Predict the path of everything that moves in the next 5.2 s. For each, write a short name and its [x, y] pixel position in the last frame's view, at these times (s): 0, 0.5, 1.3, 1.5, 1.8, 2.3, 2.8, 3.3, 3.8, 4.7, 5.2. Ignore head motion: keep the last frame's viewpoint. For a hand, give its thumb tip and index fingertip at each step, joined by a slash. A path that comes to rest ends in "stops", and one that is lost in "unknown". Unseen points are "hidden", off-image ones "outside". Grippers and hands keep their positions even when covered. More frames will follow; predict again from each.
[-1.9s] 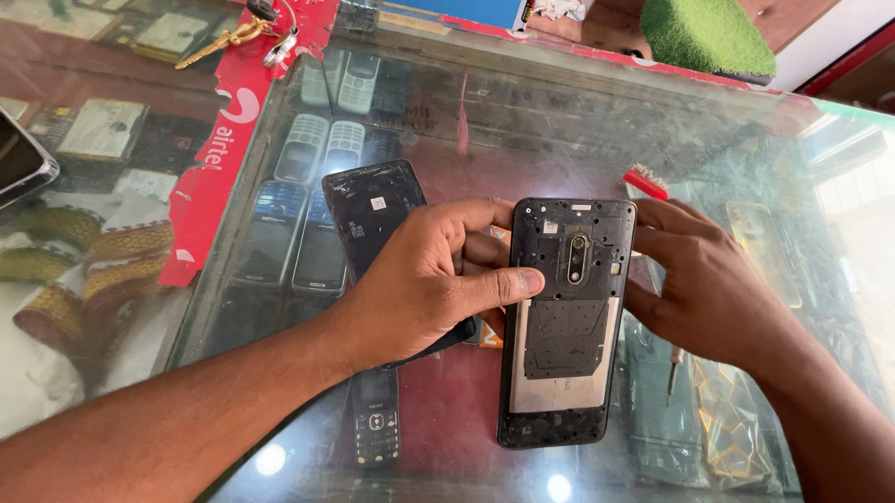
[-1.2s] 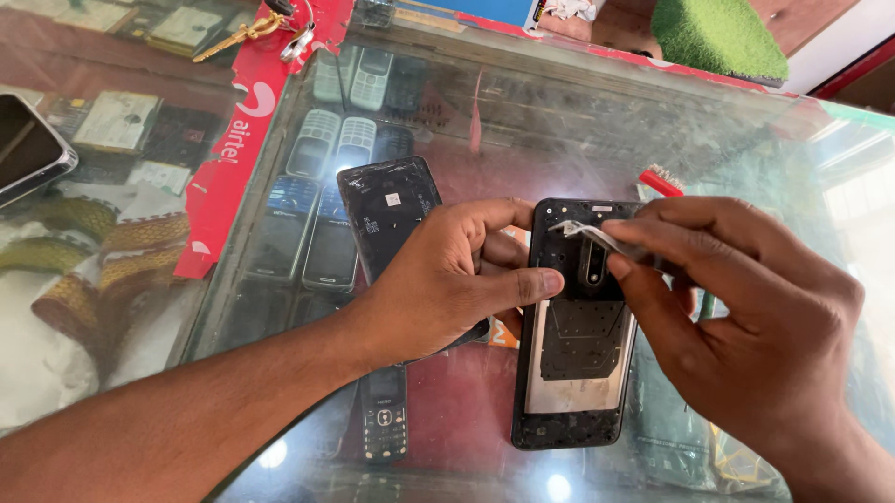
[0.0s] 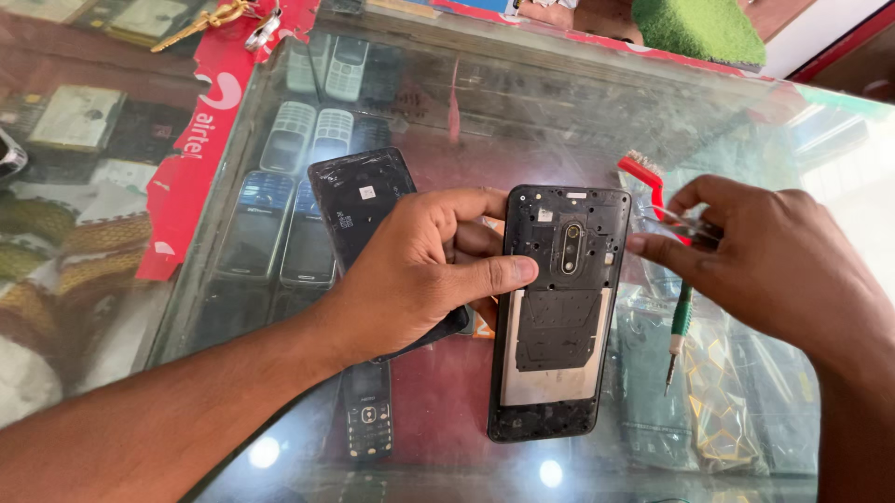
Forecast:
green precision screwdriver: [682, 305] [675, 268] [645, 187] [648, 186] [650, 187] [656, 187] [661, 184] [664, 189] [666, 191] [681, 149] hidden
curved metal tweezers: [688, 228] [724, 221] [811, 203] [817, 203] [820, 205] [823, 209] [827, 212] [833, 216] [836, 220] [844, 188] [689, 204]
right hand: [649, 236]/[694, 212] [684, 220]/[700, 175] [743, 176]/[750, 161] [749, 174]/[753, 164] [753, 174]/[757, 164] [757, 175]/[763, 165] [764, 174]/[780, 158] [767, 181]/[788, 165] [772, 182]/[790, 171] [768, 158]/[800, 150] [635, 220]/[653, 189]

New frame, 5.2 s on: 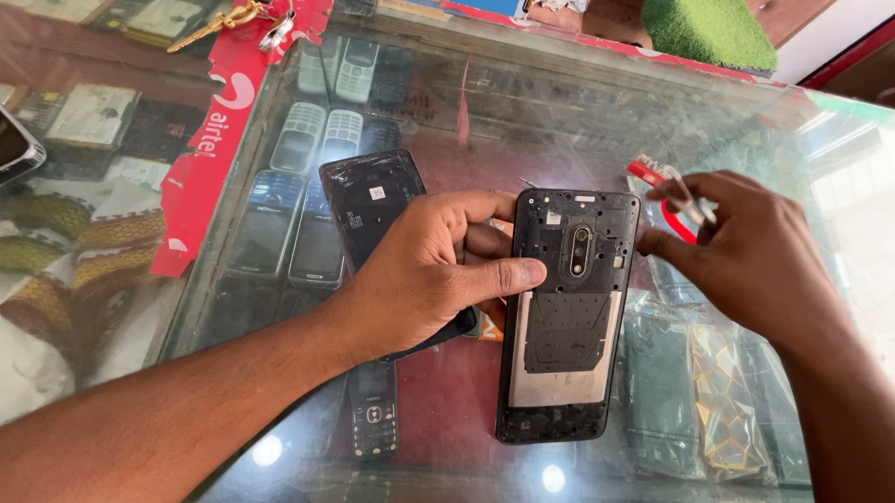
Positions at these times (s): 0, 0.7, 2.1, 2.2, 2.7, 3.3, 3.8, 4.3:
curved metal tweezers: [695, 208] [629, 252] [616, 258] [615, 258] [628, 246] [618, 254] [614, 247] [647, 222]
right hand: [641, 224]/[659, 194] [618, 256]/[663, 228] [607, 254]/[677, 252] [604, 256]/[677, 254] [618, 244]/[690, 245] [611, 253]/[680, 251] [609, 246]/[674, 240] [640, 214]/[661, 192]

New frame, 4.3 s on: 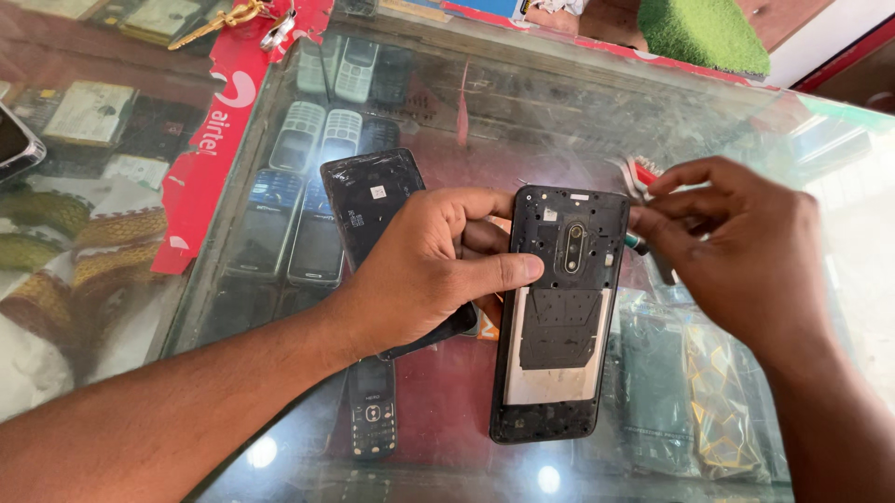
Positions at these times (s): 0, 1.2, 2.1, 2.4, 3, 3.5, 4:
green precision screwdriver: [633, 242] [662, 135] [671, 126] [662, 148] [665, 162] [652, 155] [664, 154]
right hand: [636, 209]/[658, 188] [692, 133]/[754, 47] [706, 158]/[764, 90] [680, 164]/[785, 86] [661, 169]/[752, 84] [662, 180]/[744, 111] [665, 174]/[757, 96]

